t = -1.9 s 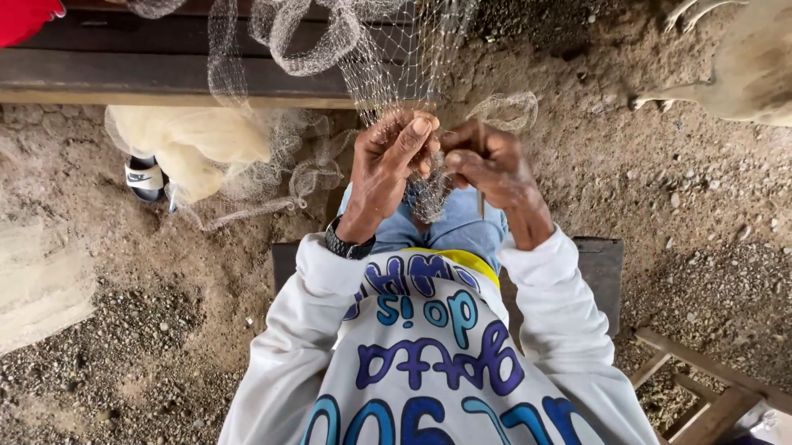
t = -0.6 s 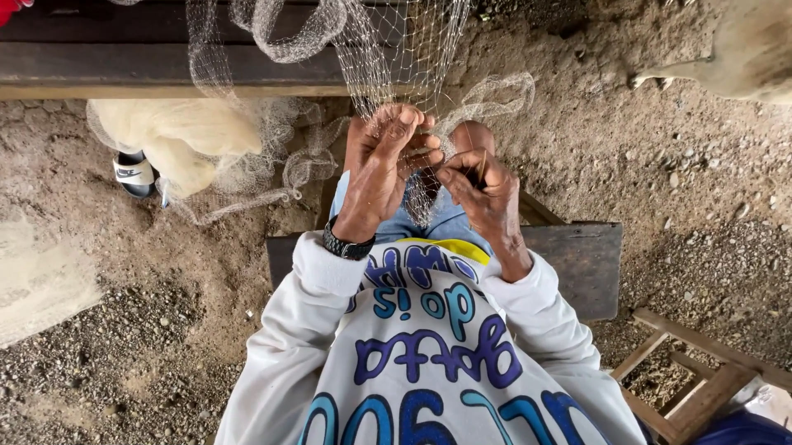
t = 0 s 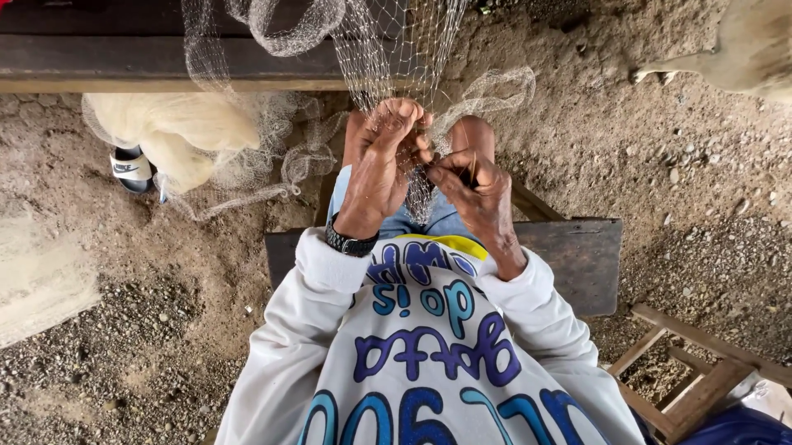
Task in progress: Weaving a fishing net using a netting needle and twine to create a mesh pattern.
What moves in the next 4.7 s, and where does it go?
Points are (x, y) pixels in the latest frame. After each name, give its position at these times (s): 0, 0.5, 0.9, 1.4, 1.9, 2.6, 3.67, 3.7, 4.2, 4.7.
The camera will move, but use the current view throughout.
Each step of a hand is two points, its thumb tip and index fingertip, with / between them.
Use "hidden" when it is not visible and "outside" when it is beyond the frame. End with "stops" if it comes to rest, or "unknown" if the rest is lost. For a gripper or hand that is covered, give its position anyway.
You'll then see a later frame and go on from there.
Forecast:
white mesh fishing net: (394, 64) (393, 68) (381, 64) (382, 57) (381, 53) (391, 51) (393, 66) (393, 66) (412, 70) (407, 68)
thin netting needle: (450, 171) (443, 167) (505, 161) (591, 241) (595, 238) (594, 237) (458, 163) (458, 160) (463, 147) hidden
left hand: (409, 107)/(418, 111) (408, 107)/(420, 116) (408, 122)/(426, 103) (403, 117)/(418, 112) (400, 117)/(416, 118) (407, 116)/(421, 121) (412, 131)/(428, 121) (413, 132)/(429, 120) (457, 145)/(461, 128) (429, 142)/(446, 134)
right hand: (434, 168)/(441, 164) (432, 174)/(439, 170) (510, 163)/(498, 151) (623, 207)/(600, 201) (625, 206)/(619, 204) (619, 208)/(613, 205) (456, 169)/(460, 160) (458, 169)/(463, 160) (463, 146)/(478, 128) outside

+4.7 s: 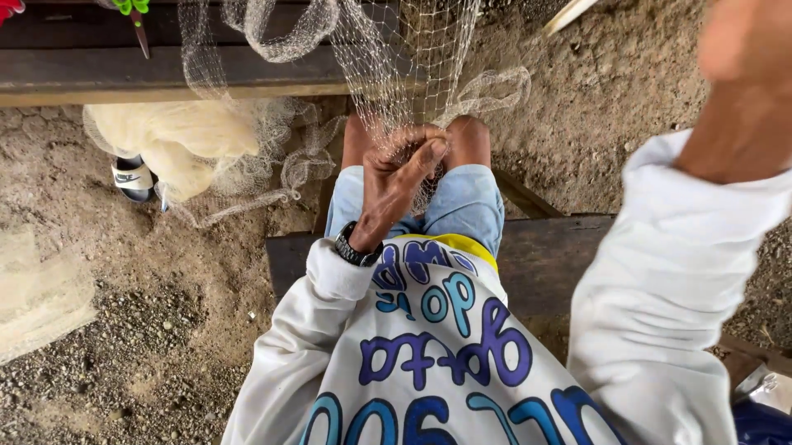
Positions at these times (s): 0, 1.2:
right hand: outside (476, 195)/(472, 182)

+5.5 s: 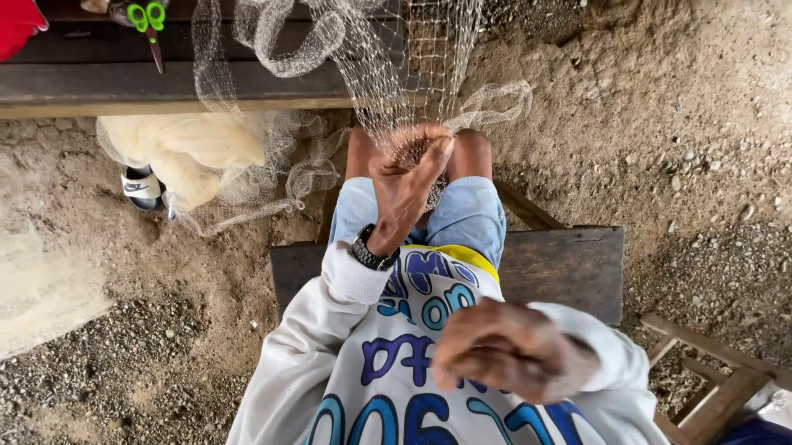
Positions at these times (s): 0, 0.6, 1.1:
thin netting needle: hidden (298, 330) (510, 177)
left hand: (392, 168)/(430, 138) (396, 182)/(452, 151) (398, 165)/(416, 139)
right hand: (472, 367)/(451, 349) (315, 344)/(293, 323) (527, 173)/(527, 169)

